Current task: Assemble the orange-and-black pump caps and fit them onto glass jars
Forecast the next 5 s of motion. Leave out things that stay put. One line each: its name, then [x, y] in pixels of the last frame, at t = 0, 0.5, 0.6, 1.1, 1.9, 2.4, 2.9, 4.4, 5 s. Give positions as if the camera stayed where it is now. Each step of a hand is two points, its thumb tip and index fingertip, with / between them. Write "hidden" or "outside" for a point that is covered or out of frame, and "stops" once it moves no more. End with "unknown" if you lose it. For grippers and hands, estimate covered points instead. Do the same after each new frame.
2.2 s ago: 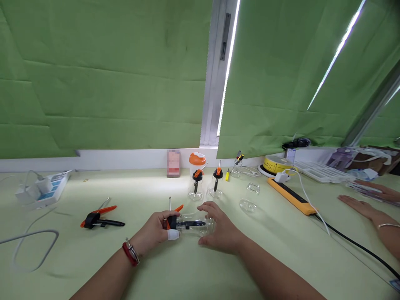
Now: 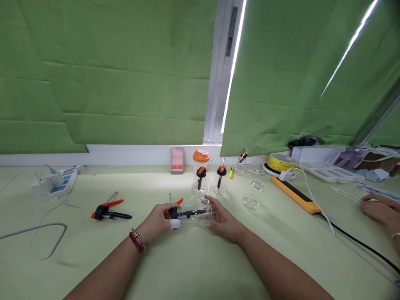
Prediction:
right hand: [209, 226]/[205, 197] [210, 216]/[203, 206] [210, 213]/[203, 209] [209, 217]/[205, 194] [210, 219]/[206, 196] [212, 210]/[202, 205] [211, 215]/[202, 206] [209, 211]/[201, 201] [208, 216]/[203, 200]

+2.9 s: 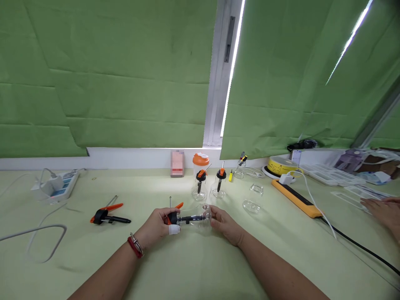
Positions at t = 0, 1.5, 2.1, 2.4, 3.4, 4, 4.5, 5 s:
right hand: [211, 219]/[202, 210] [209, 215]/[201, 205] [208, 220]/[203, 204] [209, 214]/[201, 214] [209, 218]/[201, 210] [209, 222]/[206, 198] [207, 233]/[204, 202] [208, 223]/[203, 205]

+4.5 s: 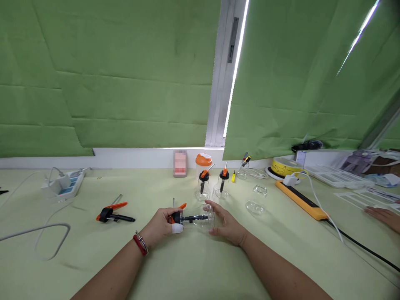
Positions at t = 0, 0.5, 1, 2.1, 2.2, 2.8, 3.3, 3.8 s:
orange-and-black pump cap: [179, 217] [180, 218] [178, 217] [177, 216] [178, 217] [179, 218] [193, 207] [230, 191]
clear glass jar: [199, 218] [201, 219] [199, 217] [198, 216] [198, 216] [199, 217] [207, 215] [228, 204]
left hand: [186, 228]/[187, 213] [185, 229]/[187, 214] [185, 228]/[186, 212] [183, 226]/[184, 211] [183, 227]/[184, 212] [183, 227]/[186, 213] [181, 219]/[182, 195] [124, 202]/[117, 198]
right hand: [210, 233]/[207, 202] [212, 223]/[206, 205] [212, 227]/[208, 200] [209, 224]/[207, 200] [209, 223]/[207, 201] [210, 221]/[207, 201] [210, 231]/[207, 201] [226, 215]/[228, 201]

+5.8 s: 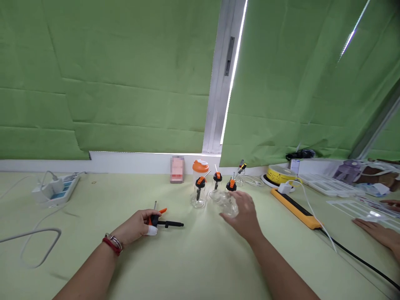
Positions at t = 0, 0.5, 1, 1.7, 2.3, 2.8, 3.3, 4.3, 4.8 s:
orange-and-black pump cap: [157, 221] [165, 220] [175, 225] [177, 226] [178, 223] [178, 222] [180, 227] [175, 224] [173, 223]
clear glass jar: [225, 203] [204, 224] [195, 231] [196, 232] [197, 229] [197, 228] [200, 231] [194, 228] [193, 226]
left hand: [156, 231]/[163, 216] [167, 228]/[172, 212] [177, 235]/[183, 218] [180, 237]/[185, 220] [178, 234]/[185, 220] [179, 229]/[186, 216] [183, 238]/[188, 222] [180, 235]/[182, 220] [180, 234]/[182, 219]
right hand: [225, 211]/[232, 194] [214, 239]/[207, 213] [203, 254]/[197, 217] [203, 254]/[198, 216] [201, 248]/[200, 219] [200, 246]/[201, 219] [204, 241]/[206, 210] [206, 224]/[200, 213] [206, 232]/[201, 211]

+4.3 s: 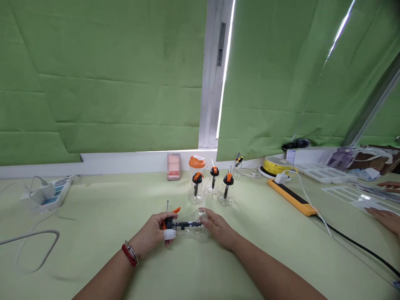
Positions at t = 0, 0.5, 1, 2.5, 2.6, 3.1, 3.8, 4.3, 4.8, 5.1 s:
right hand: [204, 219]/[198, 209] [204, 228]/[199, 207] [205, 231]/[201, 204] [207, 220]/[196, 213] [207, 220]/[196, 211] [206, 220]/[197, 216] [205, 218]/[197, 218] [205, 221]/[197, 210] [205, 230]/[199, 207] [206, 217]/[197, 219]

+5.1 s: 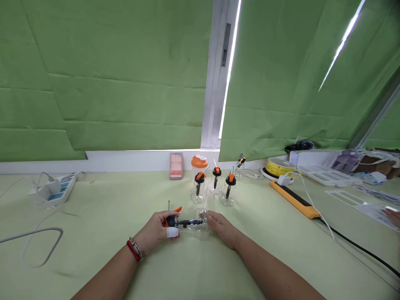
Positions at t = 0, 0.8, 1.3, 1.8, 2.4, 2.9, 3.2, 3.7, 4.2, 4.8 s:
left hand: [180, 233]/[181, 216] [179, 229]/[180, 214] [179, 232]/[181, 216] [180, 233]/[181, 216] [180, 233]/[182, 216] [180, 231]/[181, 215] [180, 232]/[182, 216] [181, 233]/[183, 217] [181, 234]/[183, 217] [183, 228]/[175, 200]
right hand: [208, 216]/[199, 218] [207, 225]/[200, 206] [208, 218]/[197, 212] [208, 217]/[197, 213] [207, 217]/[197, 216] [206, 228]/[200, 208] [207, 223]/[198, 214] [206, 219]/[197, 219] [206, 218]/[197, 220] [198, 242]/[197, 208]

